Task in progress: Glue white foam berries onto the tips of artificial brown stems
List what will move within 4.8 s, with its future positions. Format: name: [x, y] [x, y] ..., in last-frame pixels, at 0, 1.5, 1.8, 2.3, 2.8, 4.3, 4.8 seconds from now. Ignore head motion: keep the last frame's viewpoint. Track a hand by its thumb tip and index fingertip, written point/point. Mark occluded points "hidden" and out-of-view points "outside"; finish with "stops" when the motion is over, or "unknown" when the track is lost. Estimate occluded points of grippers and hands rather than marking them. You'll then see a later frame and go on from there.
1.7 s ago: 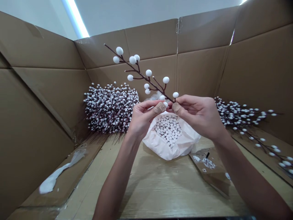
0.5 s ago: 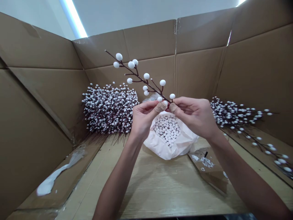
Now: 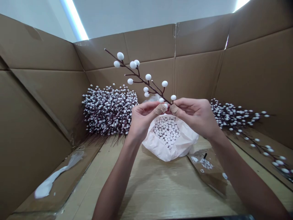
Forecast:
brown stem with white berries: [146, 83] [183, 82] [182, 82] [184, 84] [189, 81] [170, 89] [168, 93]
white foam berry: [166, 106] [179, 107] [179, 108] [179, 108] [188, 104] hidden hidden
left hand: [166, 108]/[163, 103] [196, 131]/[194, 134] [194, 132]/[194, 134] [193, 131]/[192, 134] [164, 129]/[167, 129] [162, 106]/[155, 98] [164, 105]/[158, 100]
right hand: [171, 110]/[167, 110] [182, 96]/[179, 93] [183, 95]/[180, 95] [184, 96]/[182, 96] [186, 92]/[185, 93] [175, 105]/[172, 103] [177, 110]/[171, 104]

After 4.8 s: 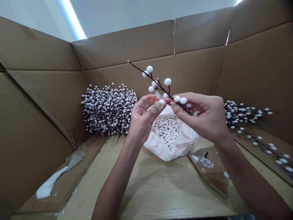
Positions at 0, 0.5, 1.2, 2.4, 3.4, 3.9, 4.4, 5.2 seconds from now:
brown stem with white berries: [166, 92] [165, 93] [166, 93] [165, 93] [169, 93] [166, 94] [167, 94] [186, 82]
white foam berry: [162, 103] [163, 104] [164, 104] [166, 104] [167, 104] [167, 104] [167, 105] [177, 87]
left hand: [162, 105]/[156, 100] [163, 106]/[159, 98] [166, 106]/[161, 100] [169, 107]/[165, 101] [169, 106]/[165, 101] [170, 108]/[166, 102] [170, 108]/[165, 103] [186, 124]/[179, 111]
right hand: [175, 109]/[170, 103] [177, 110]/[169, 104] [179, 111]/[171, 104] [176, 107]/[169, 104] [173, 107]/[171, 108] [173, 109]/[169, 108] [173, 108]/[170, 108] [182, 92]/[179, 88]

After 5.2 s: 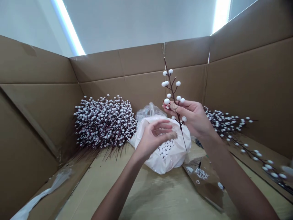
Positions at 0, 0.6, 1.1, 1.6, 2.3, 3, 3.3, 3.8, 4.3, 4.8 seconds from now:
brown stem with white berries: [174, 98] [171, 108] [181, 110] [185, 110] [179, 117] [174, 123] [173, 127] stops
left hand: [177, 135]/[171, 123] [184, 145]/[182, 144] [183, 147]/[185, 150] [162, 135]/[165, 137] [165, 143]/[167, 139] [151, 117]/[151, 110] [153, 115]/[153, 112] [154, 116]/[155, 112] [158, 118]/[156, 113] [157, 116]/[155, 113]
right hand: [171, 106]/[169, 103] [181, 100]/[175, 96] [181, 98]/[177, 100] [180, 99]/[178, 103] [172, 108]/[172, 116] [166, 115]/[164, 118] [163, 118]/[164, 122] [162, 120]/[166, 124] [165, 121]/[168, 127] [164, 121]/[163, 124]

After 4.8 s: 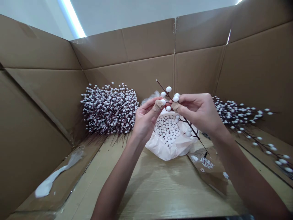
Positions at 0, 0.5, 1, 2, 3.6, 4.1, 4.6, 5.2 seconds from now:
brown stem with white berries: [182, 115] [182, 115] [181, 116] [181, 115] [143, 133] [140, 140] [143, 141] [146, 144]
left hand: [164, 102]/[162, 99] [166, 104]/[163, 100] [165, 103]/[163, 101] [162, 104]/[162, 100] [143, 106]/[147, 106] [147, 113]/[149, 112] [152, 115]/[152, 116] [162, 118]/[159, 121]
right hand: [172, 108]/[171, 111] [170, 107]/[172, 112] [173, 109]/[172, 114] [171, 107]/[169, 109] [165, 131]/[165, 133] unknown

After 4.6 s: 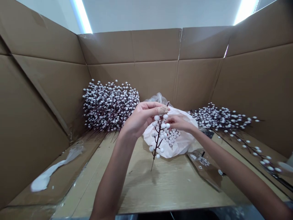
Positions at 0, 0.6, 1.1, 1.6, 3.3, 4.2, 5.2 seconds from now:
brown stem with white berries: [159, 133] [163, 135] [163, 132] [163, 130] [141, 131] [128, 132] [87, 93]
white foam berry: hidden [180, 101] [177, 106] [174, 109] [143, 96] [116, 94] hidden
left hand: [168, 111]/[168, 112] [178, 114]/[174, 117] [178, 115]/[175, 118] [175, 115]/[173, 117] [147, 104]/[148, 105] [123, 98]/[122, 99] outside
right hand: [164, 124]/[164, 126] [184, 99]/[180, 102] [179, 105]/[176, 104] [175, 107]/[173, 106] [194, 149]/[199, 122] [134, 165]/[134, 172] [77, 97]/[80, 99]

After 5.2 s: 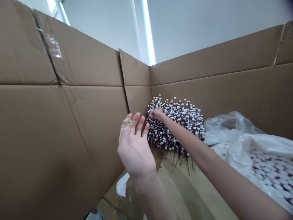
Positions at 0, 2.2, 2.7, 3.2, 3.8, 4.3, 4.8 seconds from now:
left hand: [126, 122]/[131, 118] [274, 100]/[274, 95] outside unknown

